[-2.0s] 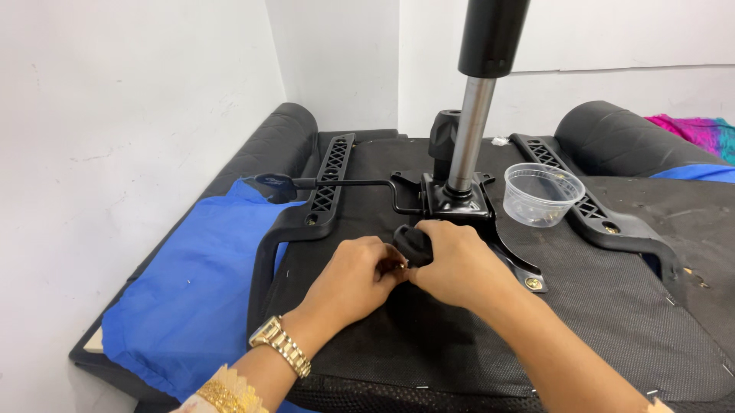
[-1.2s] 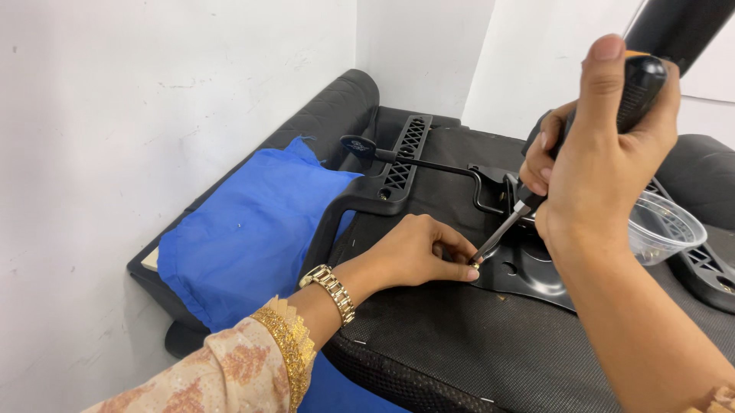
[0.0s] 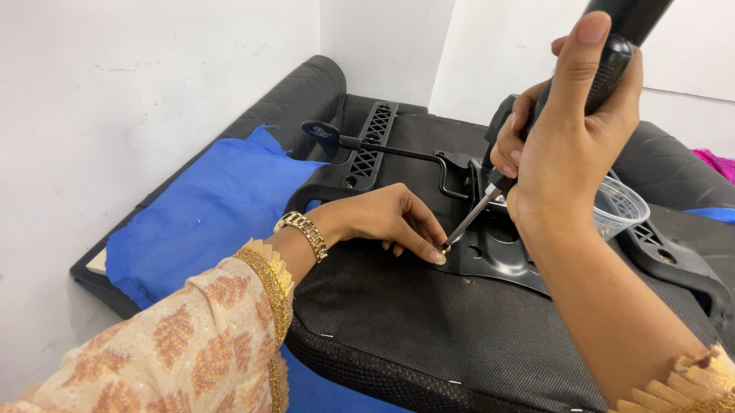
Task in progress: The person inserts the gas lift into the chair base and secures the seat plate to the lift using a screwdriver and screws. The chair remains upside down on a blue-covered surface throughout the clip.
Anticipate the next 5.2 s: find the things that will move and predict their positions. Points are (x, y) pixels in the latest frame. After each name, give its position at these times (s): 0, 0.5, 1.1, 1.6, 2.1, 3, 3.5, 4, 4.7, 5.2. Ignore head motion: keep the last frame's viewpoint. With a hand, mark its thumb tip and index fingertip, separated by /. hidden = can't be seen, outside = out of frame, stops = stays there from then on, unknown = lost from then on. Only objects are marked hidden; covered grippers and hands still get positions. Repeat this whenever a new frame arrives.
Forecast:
black-handled screwdriver: (512, 169) (494, 160) (477, 150) (471, 148) (449, 144) (456, 160) (481, 154) (471, 162) (582, 175) (530, 246)
small brass screw: (443, 249) (440, 250) (440, 253) (437, 254) (435, 252) (430, 255) (432, 257) (433, 266) (438, 244) hidden
left hand: (437, 260)/(440, 249) (437, 260)/(440, 252) (436, 263)/(438, 254) (436, 264)/(432, 256) (441, 266)/(434, 254) (439, 272)/(428, 256) (442, 277)/(425, 265) (441, 282)/(430, 262) (440, 255)/(440, 242) (438, 236)/(438, 230)
right hand: (597, 35)/(565, 66) (558, 14)/(530, 53) (511, 15)/(493, 29) outside/(466, 46) (446, 25)/(438, 32) (422, 83)/(459, 23) (487, 63)/(499, 17) (472, 80)/(489, 24) (696, 90)/(665, 80) (582, 178)/(586, 184)

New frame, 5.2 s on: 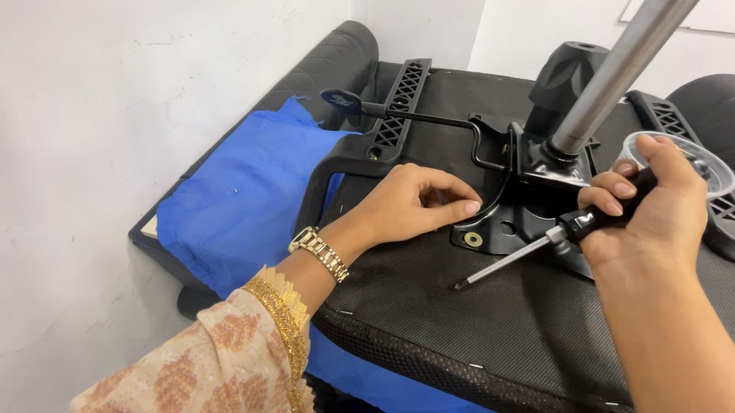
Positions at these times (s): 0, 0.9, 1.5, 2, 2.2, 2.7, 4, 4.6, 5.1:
black-handled screwdriver: (583, 221) (557, 232) (540, 239) (535, 240) (534, 241) (533, 242) (520, 260) (536, 264) (554, 250)
brass washer: (473, 239) (455, 227) (461, 229) (466, 230) (465, 233) (470, 237) stops
left hand: (475, 210)/(475, 203) (464, 220)/(451, 215) (458, 236)/(448, 225) (465, 228)/(453, 219) (464, 233)/(444, 222) (469, 234)/(443, 225) (468, 201)/(467, 199) (459, 192)/(462, 194) (462, 196)/(463, 199)
right hand: (654, 141)/(659, 148) (593, 178)/(601, 178) (569, 190)/(604, 172) (566, 188)/(609, 170) (567, 188)/(609, 169) (564, 189)/(606, 168) (559, 193)/(598, 174) (596, 183)/(600, 166) (546, 151)/(531, 139)

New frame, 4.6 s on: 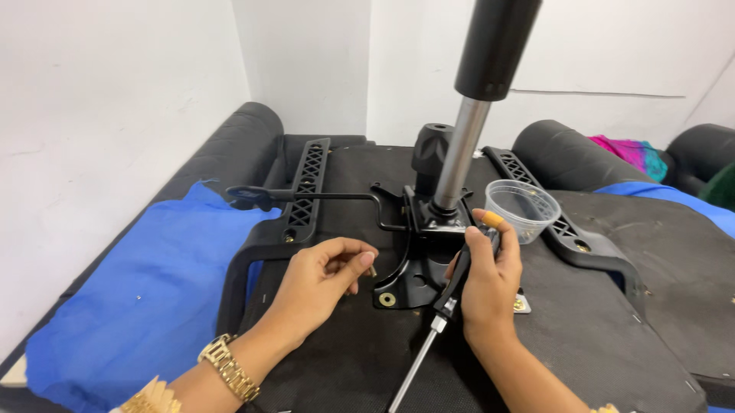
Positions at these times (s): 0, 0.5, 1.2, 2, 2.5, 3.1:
black-handled screwdriver: (448, 305) (457, 289) (451, 287) (452, 290) (449, 295) (448, 295)
small brass screw: (372, 270) (383, 264) (385, 286) (389, 287) hidden hidden
left hand: (370, 256)/(375, 256) (374, 259)/(377, 260) (385, 283)/(383, 271) (389, 295)/(393, 279) (389, 298)/(396, 283) (378, 300)/(394, 290)
right hand: (472, 228)/(473, 213) (430, 210)/(418, 200) (425, 216)/(413, 203) (424, 219)/(415, 205) (421, 221)/(412, 207) (418, 223)/(409, 208)

